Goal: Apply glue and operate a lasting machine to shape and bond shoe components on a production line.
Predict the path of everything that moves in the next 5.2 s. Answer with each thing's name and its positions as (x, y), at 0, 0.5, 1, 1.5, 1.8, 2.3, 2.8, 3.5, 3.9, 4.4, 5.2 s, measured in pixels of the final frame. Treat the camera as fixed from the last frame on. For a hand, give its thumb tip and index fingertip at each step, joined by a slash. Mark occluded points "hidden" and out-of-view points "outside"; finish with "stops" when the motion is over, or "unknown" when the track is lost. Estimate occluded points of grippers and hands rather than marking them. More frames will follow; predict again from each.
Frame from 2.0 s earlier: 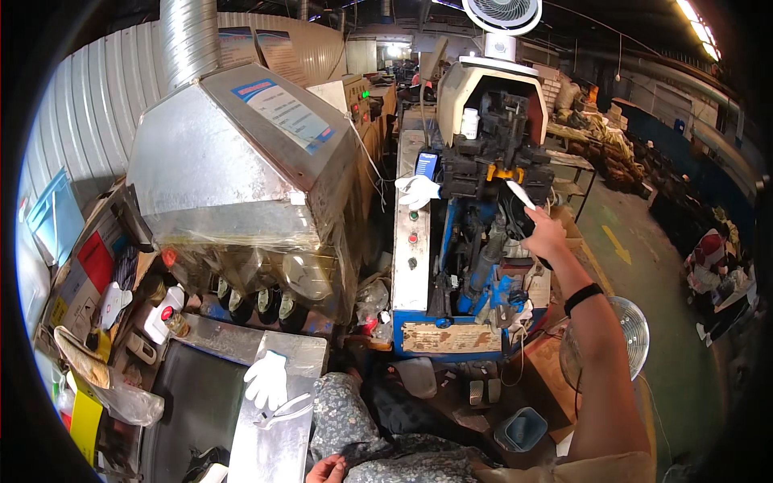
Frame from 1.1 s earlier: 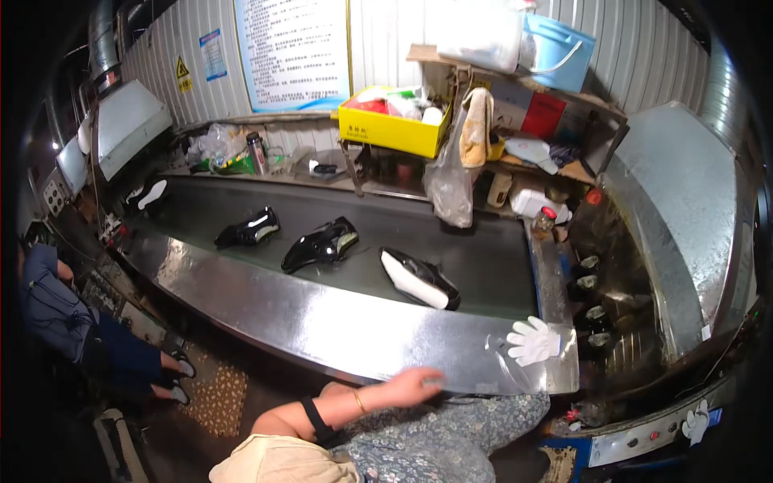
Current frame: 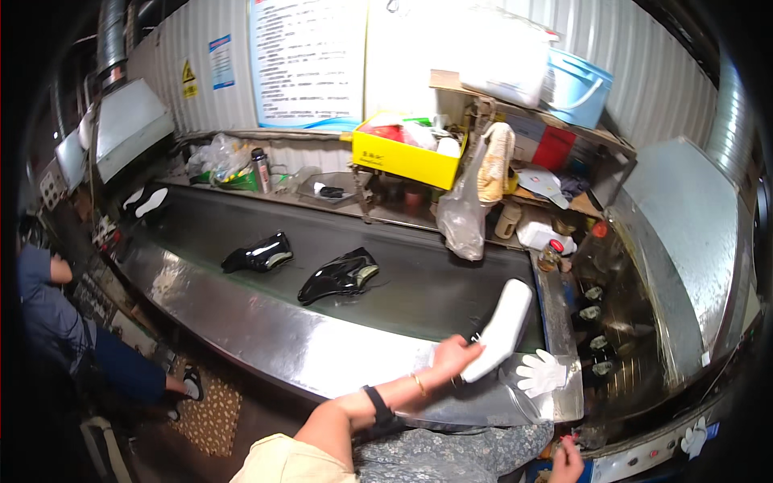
black patent shoe with white insole: (498, 330) (538, 460) (527, 460) (518, 460) (494, 476) (506, 467) (494, 465) (481, 469) (499, 452) (503, 406) (501, 402)
left hand: (484, 347)/(467, 353) (556, 427)/(558, 442) (553, 455)/(556, 430) (531, 453)/(538, 431) (526, 450)/(530, 431) (519, 458)/(515, 435) (510, 437)/(493, 440) (536, 424)/(517, 428) (483, 456)/(491, 432) (459, 428)/(469, 413) outside/(516, 471)
right hand: (559, 452)/(566, 439) (569, 452)/(570, 442) (555, 429)/(556, 425) (530, 467)/(528, 469) (521, 465)/(520, 472) (515, 477)/(515, 466) (498, 471)/(516, 466) (538, 420)/(538, 425) (557, 417)/(549, 408) unknown

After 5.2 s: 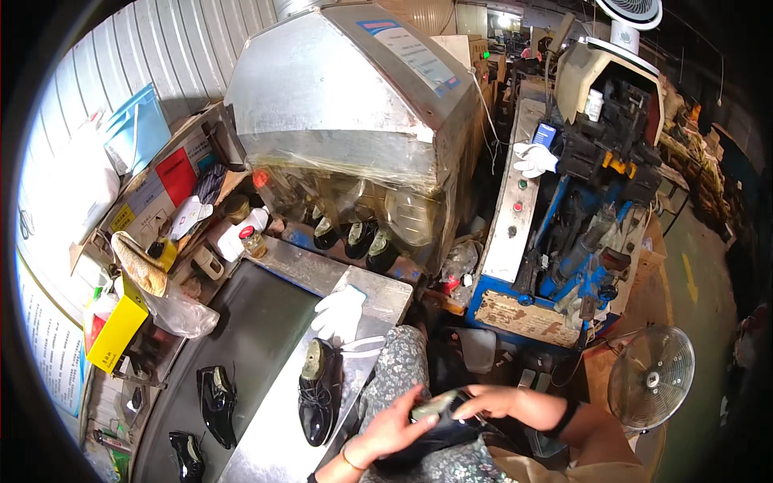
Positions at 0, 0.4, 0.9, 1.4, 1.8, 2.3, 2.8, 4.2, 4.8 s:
black patent shoe with white insole: (442, 419) (438, 285) (420, 230) hidden hidden hidden hidden hidden hidden
black patent shoe with white insole: (319, 391) (319, 370) (321, 367) (340, 350) (594, 243) (630, 206) (630, 203) (635, 228) (633, 214)
left hand: (430, 422)/(415, 393) (328, 411)/(319, 396) (329, 404)/(304, 386) (323, 349)/(312, 335) (388, 423)/(388, 410) (366, 419)/(366, 408) (378, 437)/(371, 421) (402, 431)/(398, 415) (403, 432)/(399, 415)
right hand: (454, 414)/(435, 409) (468, 290)/(459, 284) (397, 234)/(408, 222) (380, 391)/(378, 347) (596, 297)/(609, 259) (629, 244)/(634, 211) (629, 236)/(631, 200) (652, 245)/(646, 228) (632, 243)/(642, 214)

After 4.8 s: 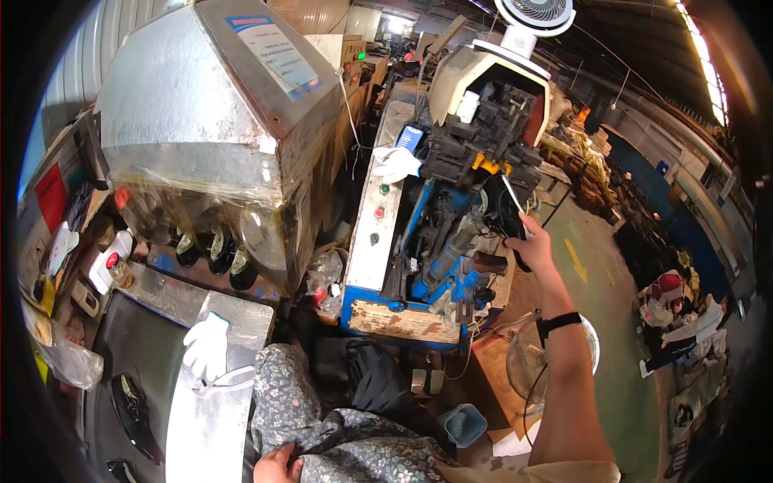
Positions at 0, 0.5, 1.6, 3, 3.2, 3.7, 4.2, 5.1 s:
black patent shoe with white insole: (507, 215) (492, 199) (491, 210) (487, 177) (492, 171) (494, 191) (490, 206) (488, 205)
right hand: (507, 243)/(518, 214) (500, 240)/(504, 211) (477, 244)/(489, 220) (480, 195)/(488, 175) (484, 188)/(491, 171) (481, 223)/(499, 195) (475, 243)/(493, 212) (474, 241)/(494, 212)

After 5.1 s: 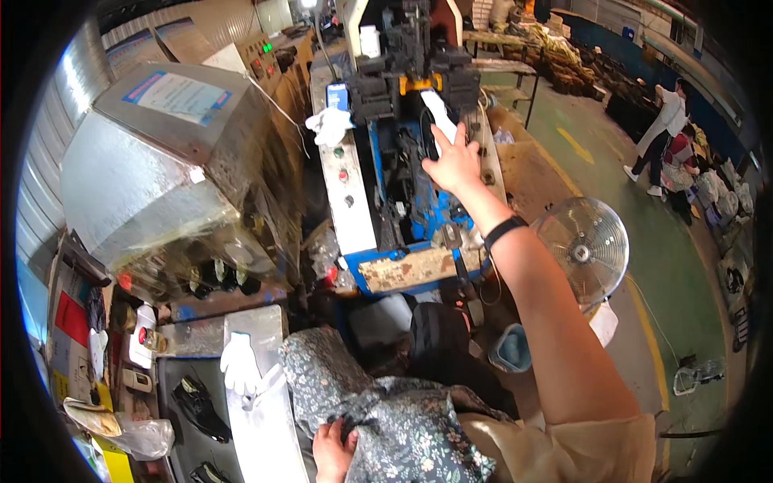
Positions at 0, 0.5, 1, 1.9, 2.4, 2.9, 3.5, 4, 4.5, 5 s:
black patent shoe with white insole: (437, 122) (439, 123) (439, 122) (436, 114) (431, 102) (430, 94) (439, 108) (429, 93) (428, 99) (434, 107)
black patent shoe with white insole: (201, 408) (201, 408) (201, 408) (201, 408) (201, 408) (201, 408) (188, 373) (192, 416) hidden hidden
left hand: (356, 435)/(341, 421) (356, 432)/(341, 417) (356, 432)/(341, 419) (353, 434)/(343, 421) (343, 413)/(342, 417) (262, 425)/(250, 421) (217, 389)/(202, 394) (225, 459)/(215, 453) (263, 443)/(252, 436) (271, 442)/(261, 435)
right hand: (428, 164)/(437, 126) (430, 165)/(438, 127) (431, 164)/(438, 127) (429, 151)/(434, 116) (422, 130)/(428, 99) (417, 124)/(420, 90) (430, 377)/(429, 368) (417, 115)/(422, 98) (416, 114)/(436, 90) (426, 129)/(446, 100)

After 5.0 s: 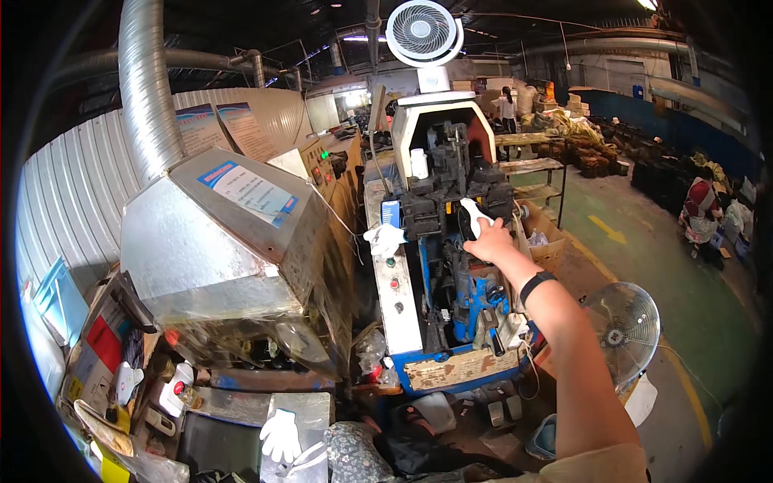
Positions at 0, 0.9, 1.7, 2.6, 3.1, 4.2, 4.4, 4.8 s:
black patent shoe with white insole: (475, 221) (411, 361) outside (403, 477) outside (287, 376) stops
black patent shoe with white insole: hidden outside outside outside outside outside (327, 480) outside
left hand: outside (323, 467)/(312, 449) outside (343, 454)/(354, 442) outside outside outside (336, 449)/(354, 450)
right hand: (469, 246)/(485, 218) (428, 421)/(436, 378) outside (361, 474)/(354, 446) outside (289, 446)/(273, 426) (321, 455)/(303, 429) outside/(348, 468)

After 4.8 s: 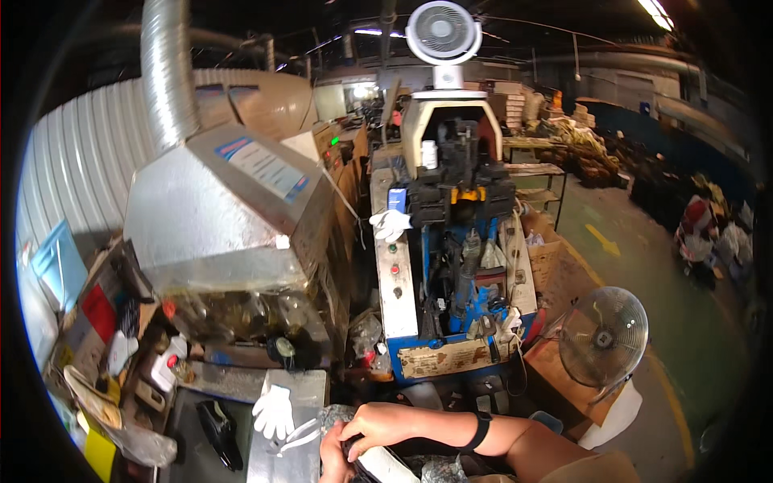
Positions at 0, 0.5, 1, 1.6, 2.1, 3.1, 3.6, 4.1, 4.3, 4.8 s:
black patent shoe with white insole: (382, 464) (367, 465) (369, 473) (358, 464) (360, 469) (338, 451) (488, 229) (484, 234) (483, 234) (466, 212)
black patent shoe with white insole: (220, 433) (220, 433) (220, 433) (220, 433) (220, 433) (220, 433) (220, 433) (220, 433) (220, 433) (216, 406)
left hand: (333, 424)/(350, 426) (332, 444)/(318, 431) (346, 451)/(333, 442) (324, 456)/(338, 463) (331, 465)/(336, 459) (295, 463)/(290, 450) outside/(375, 482) outside/(373, 481) outside/(364, 481) (234, 414)/(215, 426)
right hand: (361, 457)/(346, 442) (386, 454)/(395, 454) (359, 454)/(377, 459) (362, 456)/(359, 443) (371, 459)/(369, 445) (374, 457)/(353, 437) (491, 250)/(489, 220) (474, 273)/(479, 238) (477, 271)/(481, 240) (475, 238)/(472, 208)

